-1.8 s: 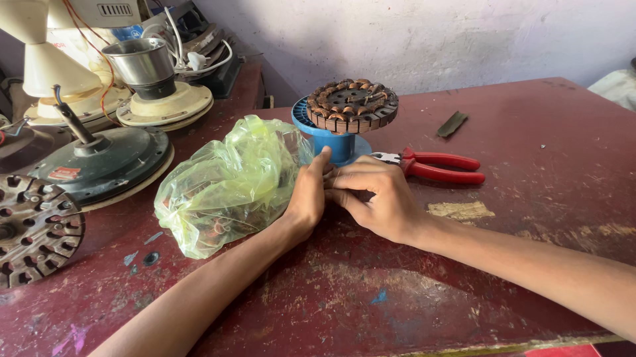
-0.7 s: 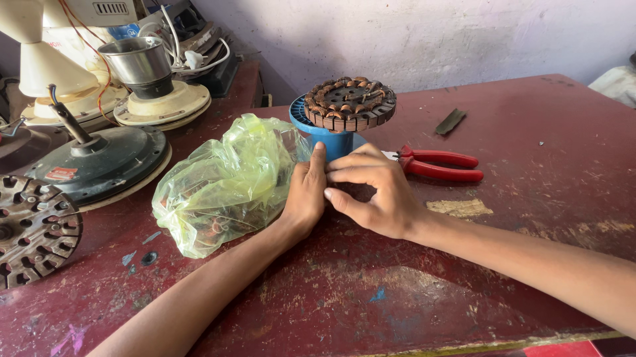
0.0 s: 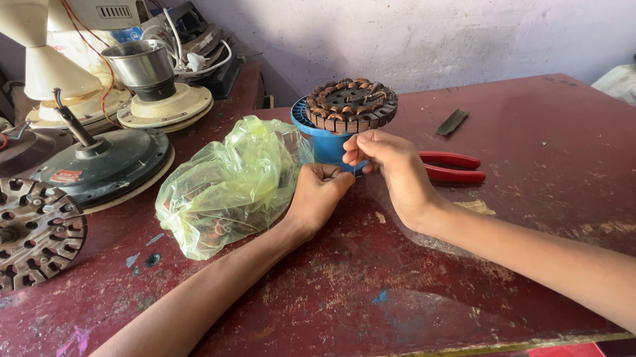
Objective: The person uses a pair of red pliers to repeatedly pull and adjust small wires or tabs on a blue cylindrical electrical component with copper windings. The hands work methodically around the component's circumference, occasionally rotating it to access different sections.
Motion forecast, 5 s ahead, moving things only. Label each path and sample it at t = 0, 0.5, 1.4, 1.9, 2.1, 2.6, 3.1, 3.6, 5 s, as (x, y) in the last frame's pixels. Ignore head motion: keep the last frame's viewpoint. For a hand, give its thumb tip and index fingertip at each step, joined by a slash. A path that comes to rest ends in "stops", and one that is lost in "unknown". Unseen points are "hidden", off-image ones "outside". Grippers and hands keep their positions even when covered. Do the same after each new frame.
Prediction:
thin copper wire: (354, 168) (350, 168) (338, 184) hidden hidden hidden (379, 200) (369, 174) hidden
left hand: (349, 177)/(334, 197) (350, 178)/(335, 201) (356, 188)/(346, 207) (376, 189)/(369, 196) (368, 199)/(353, 203) (364, 213)/(353, 216) (374, 224)/(357, 228) (378, 222)/(363, 224) (347, 160)/(349, 170)
right hand: (368, 142)/(351, 153) (350, 153)/(338, 153) (340, 159)/(334, 162) (349, 162)/(346, 178) (348, 171)/(353, 189) (355, 169)/(373, 190) (375, 144)/(364, 158) (370, 147)/(367, 165) (341, 200)/(342, 191)

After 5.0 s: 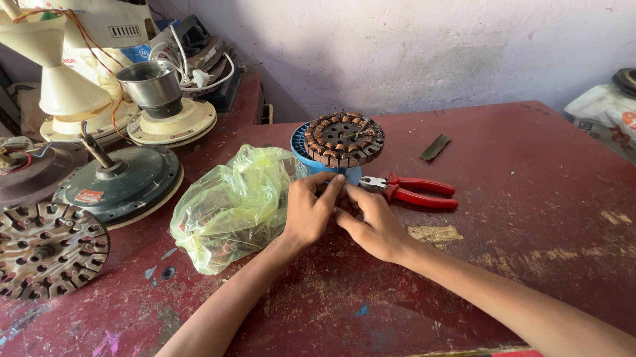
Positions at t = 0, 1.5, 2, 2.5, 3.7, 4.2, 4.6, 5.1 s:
thin copper wire: hidden (362, 209) (367, 189) (342, 164) (331, 205) (331, 199) (333, 194) (331, 210)
left hand: (340, 178)/(342, 185) (375, 236)/(360, 240) (367, 235)/(351, 235) (306, 170)/(316, 182) (336, 179)/(337, 196) (330, 168)/(335, 189) (326, 164)/(336, 181) (345, 192)/(350, 216)
right hand: (333, 214)/(335, 205) (356, 176)/(344, 177) (369, 163)/(356, 173) (375, 154)/(360, 164) (332, 219)/(334, 217) (333, 214)/(341, 213) (336, 224)/(339, 223) (338, 208)/(338, 203)

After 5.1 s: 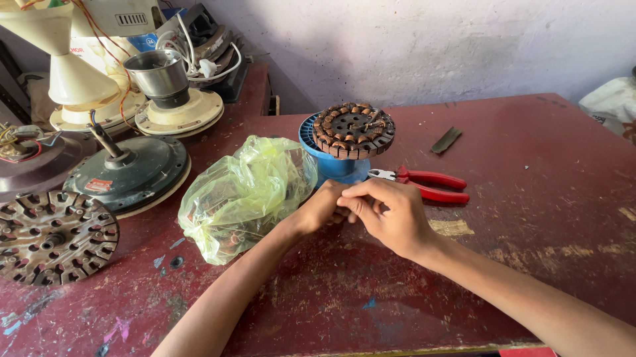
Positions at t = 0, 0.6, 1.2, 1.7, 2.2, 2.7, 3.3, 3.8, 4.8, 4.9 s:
thin copper wire: (338, 202) (336, 193) (343, 190) (347, 187) (366, 180) (361, 175) (358, 177) (337, 164) hidden hidden
left hand: (352, 185)/(356, 210) (340, 163)/(349, 182) (345, 178)/(349, 203) (344, 173)/(353, 194) (362, 183)/(372, 195) (355, 179)/(356, 207) (357, 183)/(366, 200) (331, 161)/(353, 179) (355, 175)/(353, 185) (356, 177)/(360, 174)
right hand: (346, 201)/(346, 196) (341, 214)/(339, 204) (348, 209)/(356, 205) (350, 196)/(352, 189) (375, 160)/(367, 170) (367, 169)/(357, 175) (363, 174)/(354, 162) (346, 163)/(339, 158) (352, 198)/(346, 189) (352, 198)/(349, 194)

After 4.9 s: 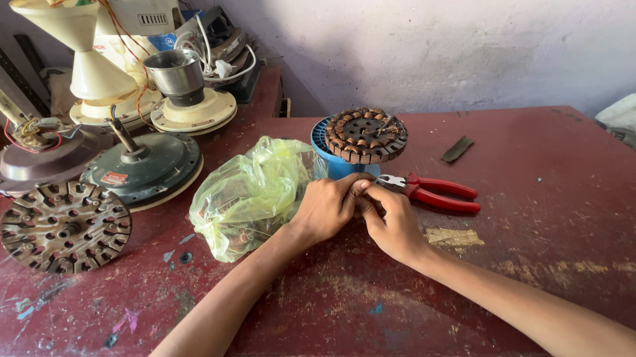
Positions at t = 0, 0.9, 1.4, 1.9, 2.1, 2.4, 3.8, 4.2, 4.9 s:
thin copper wire: hidden hidden (356, 182) (356, 189) (351, 181) (348, 172) (369, 188) stops
left hand: (365, 182)/(369, 179) (358, 183)/(353, 182) (351, 203)/(356, 198) (355, 210)/(346, 217) (343, 188)/(343, 201) (344, 162)/(340, 181) (363, 205)/(369, 212) (368, 198)/(362, 220) (378, 210)/(373, 226)
right hand: (360, 203)/(357, 198) (355, 205)/(356, 205) (365, 177)/(353, 178) (359, 188)/(353, 178) (360, 189)/(354, 177) (360, 189)/(349, 176) (378, 177)/(366, 184) (378, 179)/(367, 182) (381, 175)/(369, 176)

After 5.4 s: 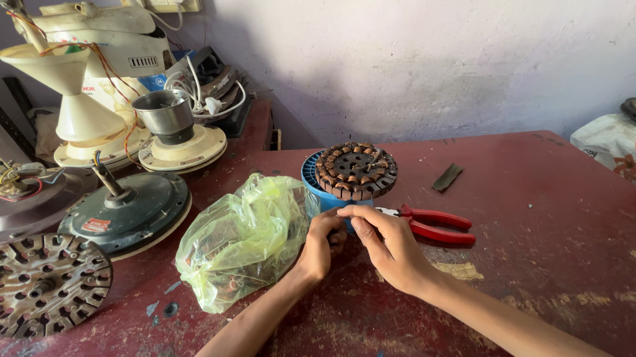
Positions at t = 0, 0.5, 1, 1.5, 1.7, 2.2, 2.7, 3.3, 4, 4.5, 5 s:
thin copper wire: (338, 213) (356, 213) (351, 214) (340, 218) (336, 218) (360, 214) (346, 212) (345, 207) stops
left hand: (336, 218)/(347, 221) (353, 207)/(361, 219) (340, 201)/(346, 218) (335, 194)/(333, 217) (327, 190)/(332, 209) (358, 223)/(362, 238) (337, 217)/(345, 219) (340, 200)/(350, 207) (340, 209)/(344, 229) (330, 207)/(340, 221) (333, 209)/(341, 224)
right hand: (355, 224)/(344, 216) (349, 236)/(344, 230) (357, 232)/(362, 214) (343, 246)/(347, 237) (343, 249)/(346, 239) (369, 206)/(352, 207) (355, 219)/(350, 213) (353, 219)/(346, 212) (348, 204)/(344, 193) (351, 199)/(345, 194) (355, 198)/(349, 187)

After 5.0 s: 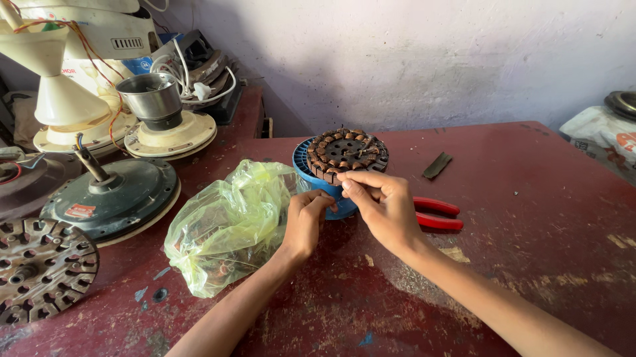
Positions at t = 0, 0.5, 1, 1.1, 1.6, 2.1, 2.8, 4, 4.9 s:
thin copper wire: (337, 192) (329, 207) (347, 210) (348, 206) (357, 208) (346, 193) (356, 186) (331, 191) (355, 206)
left hand: (325, 197)/(333, 212) (316, 191)/(329, 201) (337, 198)/(342, 208) (337, 199)/(335, 216) (353, 215)/(349, 231) (333, 192)/(349, 206) (335, 194)/(346, 207) (321, 178)/(344, 195) (350, 211)/(351, 231)
right hand: (346, 185)/(340, 175) (339, 221)/(330, 216) (353, 224)/(360, 230) (357, 209)/(360, 214) (361, 197)/(352, 199) (363, 194)/(357, 194) (379, 178)/(368, 173) (351, 205)/(340, 201) (365, 194)/(353, 200)

